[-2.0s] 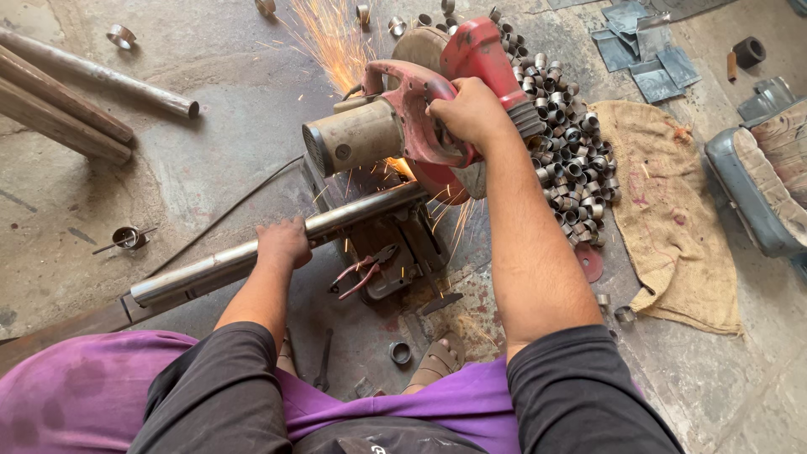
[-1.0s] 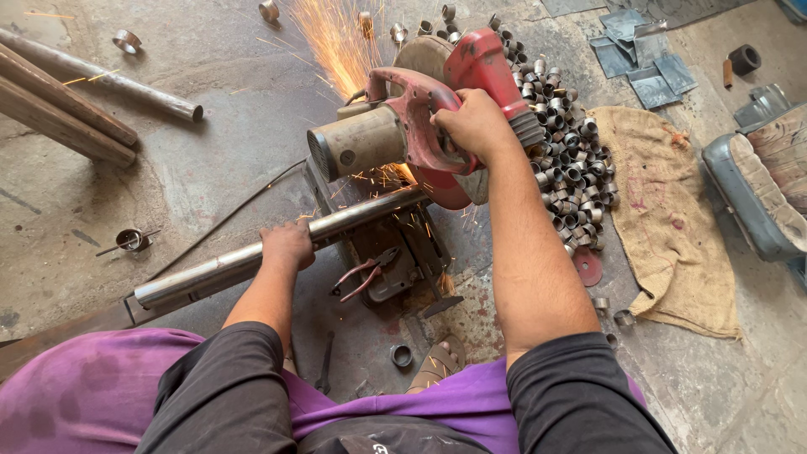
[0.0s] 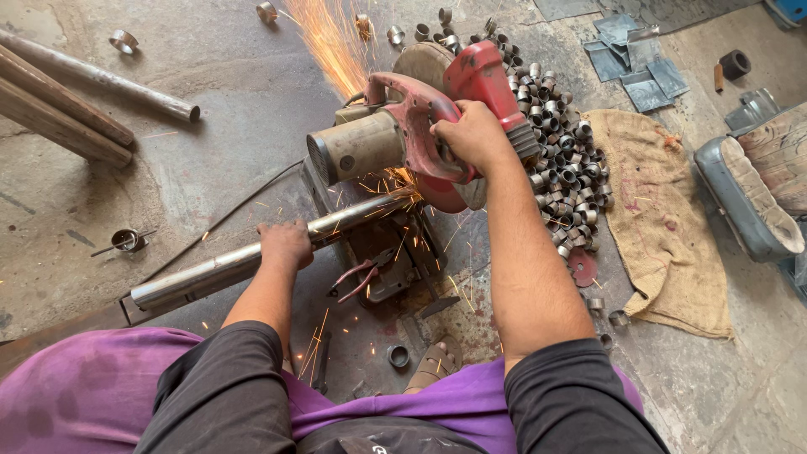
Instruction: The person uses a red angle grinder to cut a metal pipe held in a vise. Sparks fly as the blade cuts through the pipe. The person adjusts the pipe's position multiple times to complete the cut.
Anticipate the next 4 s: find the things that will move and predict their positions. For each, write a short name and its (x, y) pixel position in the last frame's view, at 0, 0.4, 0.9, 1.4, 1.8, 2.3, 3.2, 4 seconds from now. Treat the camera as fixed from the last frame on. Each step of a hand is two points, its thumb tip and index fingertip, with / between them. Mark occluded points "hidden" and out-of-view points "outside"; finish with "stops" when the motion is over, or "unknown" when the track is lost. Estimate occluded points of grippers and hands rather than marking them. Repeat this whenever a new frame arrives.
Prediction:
red chop saw: (417, 139) (417, 142) (419, 146) (420, 150) (421, 154) (419, 159) (419, 165) (420, 168)
right hand: (436, 131)/(439, 124) (434, 136)/(438, 129) (436, 144)/(439, 133) (439, 152)/(441, 141) (440, 160)/(443, 147) (439, 166)/(445, 152) (440, 177)/(447, 164) (444, 183)/(448, 169)

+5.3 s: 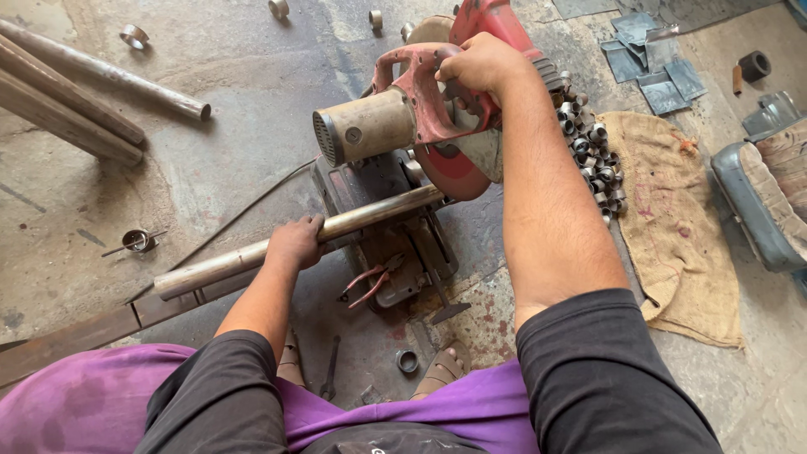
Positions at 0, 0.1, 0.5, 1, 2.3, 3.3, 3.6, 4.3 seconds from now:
red chop saw: (429, 111) (429, 110) (427, 108) (423, 104) (423, 111) (415, 121) (422, 123) (409, 124)
shiny steel pipe: (300, 240) (299, 240) (296, 241) (285, 241) (301, 240) (280, 235) (278, 236) (272, 238)
left hand: (327, 247)/(319, 223) (321, 246)/(320, 218) (320, 251)/(311, 227) (303, 253)/(300, 225) (318, 248)/(310, 232) (295, 243)/(295, 220) (294, 243)/(293, 218) (289, 248)/(286, 220)
right hand: (442, 79)/(450, 76) (443, 78)/(448, 76) (445, 77)/(452, 73) (438, 68)/(446, 65) (441, 82)/(448, 79) (423, 100)/(428, 100) (424, 102)/(430, 101) (410, 110)/(420, 105)

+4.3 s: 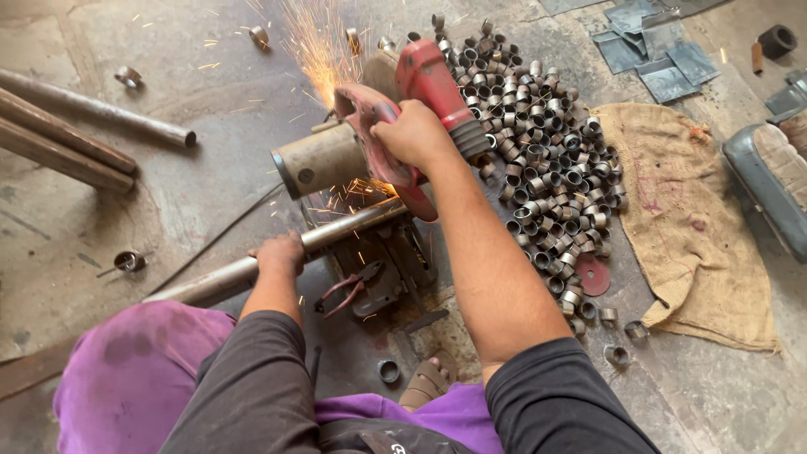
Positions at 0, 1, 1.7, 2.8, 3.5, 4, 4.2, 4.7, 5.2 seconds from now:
red chop saw: (381, 144) (384, 143) (386, 144) (388, 154) (390, 160) (392, 163) (392, 164) (391, 166) (394, 150)
right hand: (379, 131)/(391, 124) (397, 133)/(407, 129) (395, 136)/(404, 128) (400, 155)/(409, 146) (404, 167)/(412, 149) (408, 176)/(418, 157) (406, 179)/(416, 158) (409, 182)/(421, 161) (406, 150)/(412, 137)

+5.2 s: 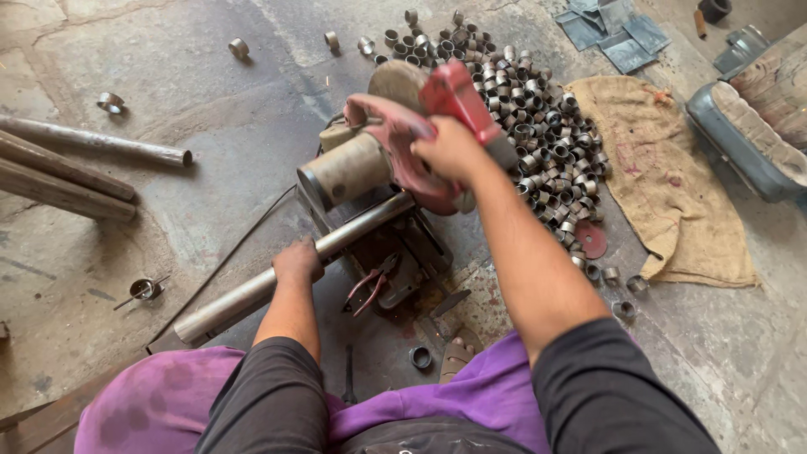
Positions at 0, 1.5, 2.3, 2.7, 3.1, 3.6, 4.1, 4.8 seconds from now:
red chop saw: (402, 151) (393, 117) (387, 117) (386, 121) (386, 126) (389, 137) stops
shiny steel pipe: (296, 265) (297, 258) (312, 251) stops
left hand: (313, 266)/(308, 245) (314, 264)/(312, 238) (320, 253)/(318, 228) (329, 256)/(319, 235) (320, 257)/(317, 239) stops
right hand: (415, 150)/(417, 137) (394, 85)/(403, 79) (389, 85)/(397, 82) (391, 91)/(396, 87) (391, 97)/(398, 97) (400, 120)/(405, 120) stops

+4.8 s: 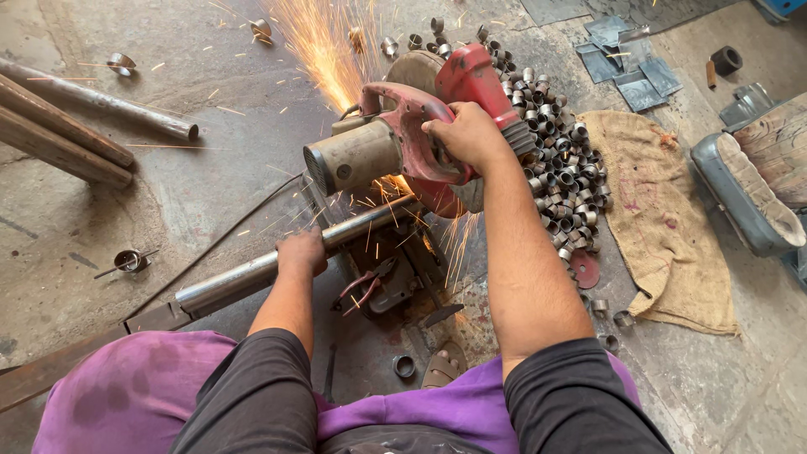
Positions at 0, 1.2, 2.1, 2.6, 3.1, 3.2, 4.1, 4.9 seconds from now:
red chop saw: (415, 143) (417, 146) (418, 155) (417, 159) (417, 163) stops
right hand: (426, 128)/(432, 128) (429, 141)/(437, 139) (433, 161)/(441, 152) (435, 168)/(441, 155) (437, 177)/(443, 162) (436, 179)/(443, 161) (437, 185)/(444, 166) (437, 186)/(444, 164)

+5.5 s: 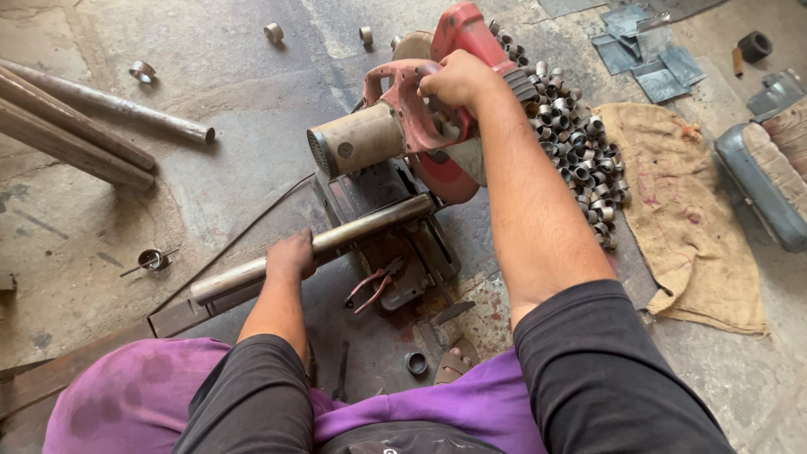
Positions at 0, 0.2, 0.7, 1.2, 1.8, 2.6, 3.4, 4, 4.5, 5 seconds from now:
red chop saw: (419, 124) (415, 124) (413, 123) (412, 124) (416, 133) (416, 141) (417, 142) (418, 147) (420, 150) (419, 155)
left hand: (312, 257)/(306, 239) (316, 258)/(311, 235) (331, 266)/(320, 229) (321, 260)/(313, 240) (326, 260)/(315, 243) (318, 259)/(313, 241) stops
right hand: (424, 93)/(431, 89) (422, 96)/(427, 91) (422, 96)/(428, 89) (419, 96)/(426, 90) (426, 111)/(434, 111) (426, 126)/(433, 126) (426, 129)/(434, 126) (429, 136)/(439, 133) (431, 144)/(441, 140) (430, 153)/(442, 146)

